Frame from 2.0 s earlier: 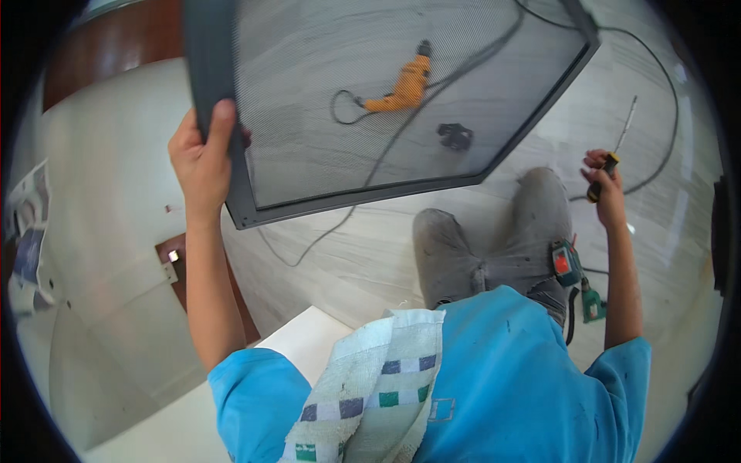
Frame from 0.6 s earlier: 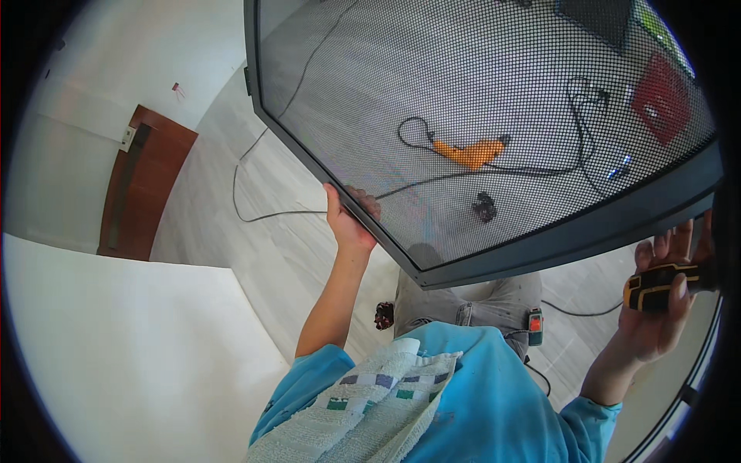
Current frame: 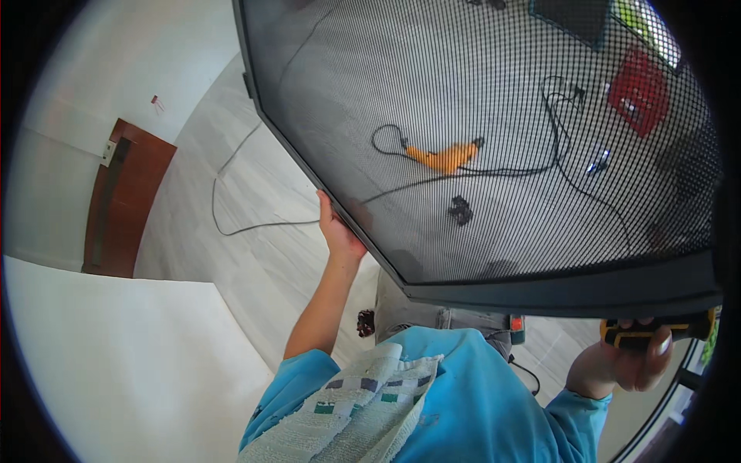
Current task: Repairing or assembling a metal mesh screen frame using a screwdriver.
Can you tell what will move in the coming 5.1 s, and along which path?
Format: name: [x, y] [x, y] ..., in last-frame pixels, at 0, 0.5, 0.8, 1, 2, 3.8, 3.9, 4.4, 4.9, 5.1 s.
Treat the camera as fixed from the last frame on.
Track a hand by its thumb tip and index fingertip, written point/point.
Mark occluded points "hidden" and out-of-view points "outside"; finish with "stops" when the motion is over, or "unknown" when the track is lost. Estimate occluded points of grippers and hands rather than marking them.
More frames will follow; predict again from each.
dark gray mesh screen frame: [475, 145] [472, 209] [480, 246] [485, 246] [532, 108] [342, 73] [321, 89] [310, 108] outside outside
black and yellow screwdriver: [677, 328] [631, 395] hidden hidden hidden [612, 201] [548, 212] [493, 224] [505, 242] [531, 249]
left hand: [316, 190]/[343, 202] [305, 182]/[337, 198] [313, 178]/[347, 188] [320, 176]/[352, 189] [317, 219]/[342, 238] [120, 322]/[136, 303] [75, 375]/[85, 351] unknown
right hand: [663, 344]/[667, 292] [649, 404]/[674, 358] [608, 447]/[640, 417] [604, 454]/[641, 427] [598, 451]/[659, 415] [605, 190]/[599, 190] [545, 203]/[538, 207] [491, 216]/[482, 220] [512, 227]/[501, 226] [534, 239]/[522, 231]

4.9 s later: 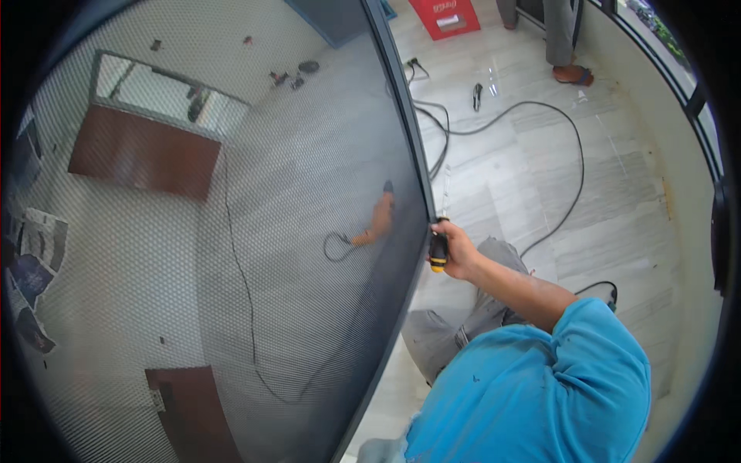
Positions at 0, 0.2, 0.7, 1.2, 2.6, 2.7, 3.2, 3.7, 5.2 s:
dark gray mesh screen frame: [232, 243] [212, 220] [237, 217] [317, 271] [308, 341] [309, 342] [311, 338] [313, 337] [318, 335]
black and yellow screwdriver: [440, 237] [456, 223] [467, 180] [442, 88] [343, 271] [341, 268] [348, 266] [362, 247] [385, 208]
left hand: outside outside [239, 447]/[240, 426] [391, 372]/[405, 357] [282, 231]/[229, 217] [280, 230]/[230, 217] [291, 218]/[243, 210] [300, 210]/[250, 205] [323, 210]/[270, 200]
right hand: [433, 226]/[429, 232] [450, 217]/[440, 222] [457, 172]/[446, 176] [413, 87]/[413, 90] [354, 281]/[328, 249] [356, 281]/[328, 249] [360, 284]/[337, 251] [367, 258]/[340, 229] [387, 227]/[358, 210]

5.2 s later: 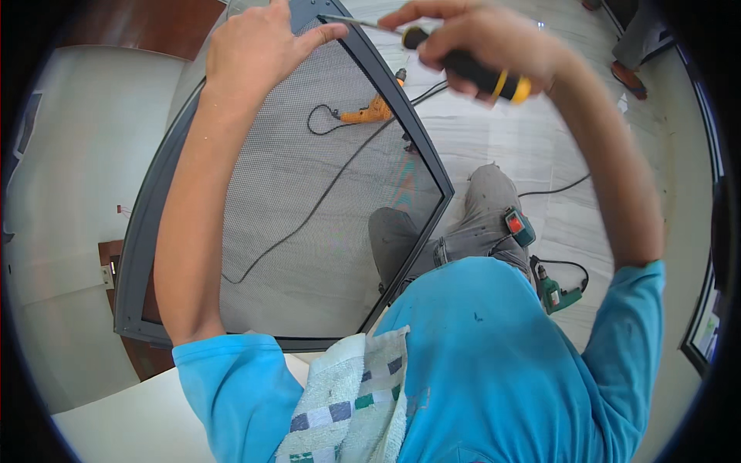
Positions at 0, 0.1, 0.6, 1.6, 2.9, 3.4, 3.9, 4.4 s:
dark gray mesh screen frame: [284, 191] [284, 189] [288, 184] [286, 186] [281, 178] [283, 193] [259, 213] [250, 212]
black and yellow screwdriver: [431, 46] [443, 22] [432, 78] [372, 105] [425, 69] [416, 77] [349, 153] [291, 136]
left hand: [345, 35]/[279, 15] [351, 30]/[282, 10] [345, 40]/[289, 8] [347, 32]/[291, 12] [331, 39]/[272, 20] [153, 208]/[161, 212] [147, 242]/[165, 232] [156, 247]/[168, 240]
right hand: [428, 66]/[392, 42] [451, 25]/[410, 16] [441, 92]/[405, 57] [368, 108]/[361, 72] [410, 67]/[406, 44] [410, 82]/[401, 51] [341, 174]/[323, 156] [299, 155]/[272, 128]

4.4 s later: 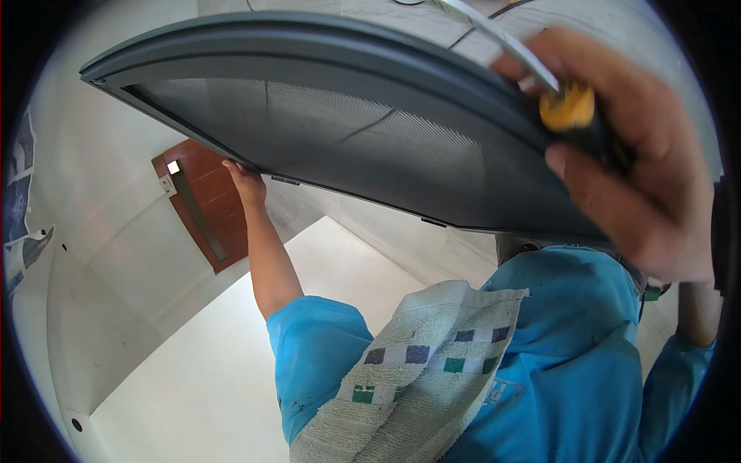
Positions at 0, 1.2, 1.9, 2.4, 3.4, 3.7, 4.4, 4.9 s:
dark gray mesh screen frame: [370, 127] [498, 136] [540, 182] [585, 208] [566, 209] [555, 213] [537, 236] [535, 248]
black and yellow screwdriver: [573, 116] hidden hidden [692, 140] [699, 159] hidden [505, 122] [492, 125]
left hand: [221, 163]/[234, 143] [313, 60]/[328, 81] [395, 75]/[399, 92] [465, 131]/[454, 126] [444, 137]/[447, 136] [441, 148]/[442, 147] [461, 143]/[464, 146] [463, 147]/[466, 151]
right hand: [572, 161]/[527, 66] [572, 22]/[554, 16] [631, 80]/[622, 79] [670, 115]/[662, 115] [691, 151]/[682, 138] [684, 118]/[664, 81] [519, 127]/[507, 122] [490, 131]/[487, 129]

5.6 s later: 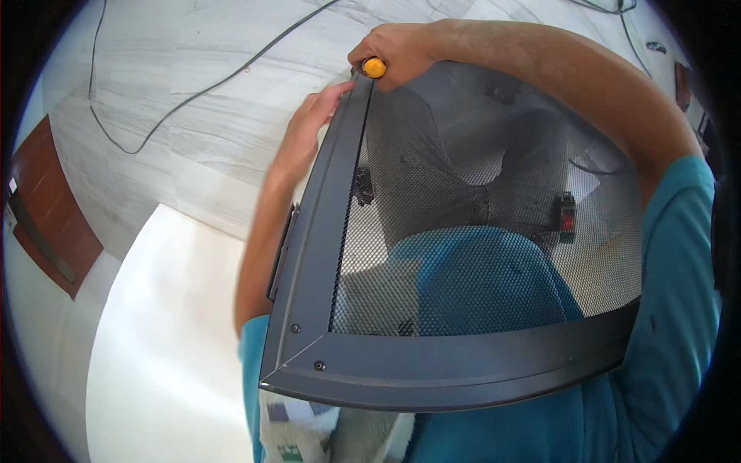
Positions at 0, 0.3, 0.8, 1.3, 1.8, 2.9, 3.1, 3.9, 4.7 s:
dark gray mesh screen frame: [475, 220] [464, 237] [465, 239] [464, 231] [467, 236] [469, 228] [469, 226] [482, 218] [468, 210]
black and yellow screwdriver: [373, 67] [333, 74] [348, 65] [347, 33] [382, 71] [403, 54] [400, 53] [537, 96] [576, 73]
left hand: [337, 90]/[361, 98] [275, 132]/[347, 113] [276, 129]/[344, 108] [276, 125]/[349, 106] [277, 126]/[348, 107] [281, 129]/[348, 113] [278, 128]/[349, 111] [278, 134]/[347, 107] [312, 122]/[318, 112]
right hand: [387, 81]/[378, 71] [346, 90]/[343, 79] [320, 81]/[326, 74] [345, 57]/[342, 46] [387, 88]/[376, 79] [406, 64]/[386, 61] [401, 63]/[387, 63] [568, 126]/[544, 114] [521, 57]/[523, 53]

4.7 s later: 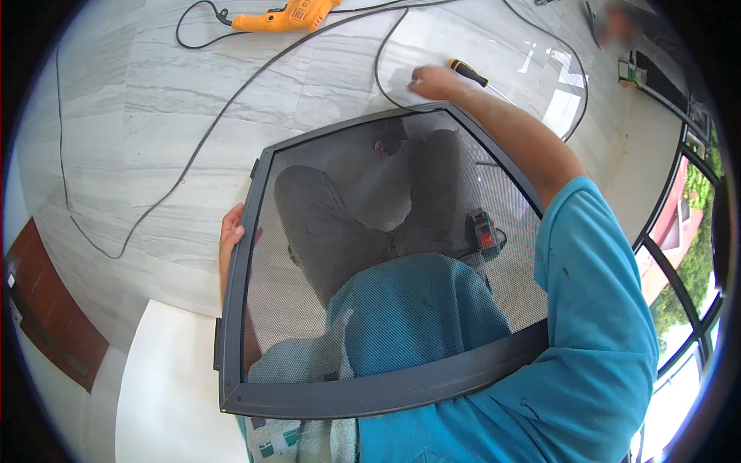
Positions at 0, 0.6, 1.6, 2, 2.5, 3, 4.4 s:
dark gray mesh screen frame: [382, 255] [400, 228] [343, 137] [439, 435] [480, 407] [328, 200] [242, 242]
gray rubber spline strip: hidden [443, 44] hidden outside hidden [535, 365] [426, 236]
left hand: [236, 224]/[243, 209] [266, 215]/[261, 230] [183, 304]/[155, 289] unknown
right hand: [413, 88]/[417, 81] [464, 56]/[458, 66] [650, 391]/[631, 371] outside/[561, 458] outside [536, 396]/[525, 389] [461, 174]/[461, 171]

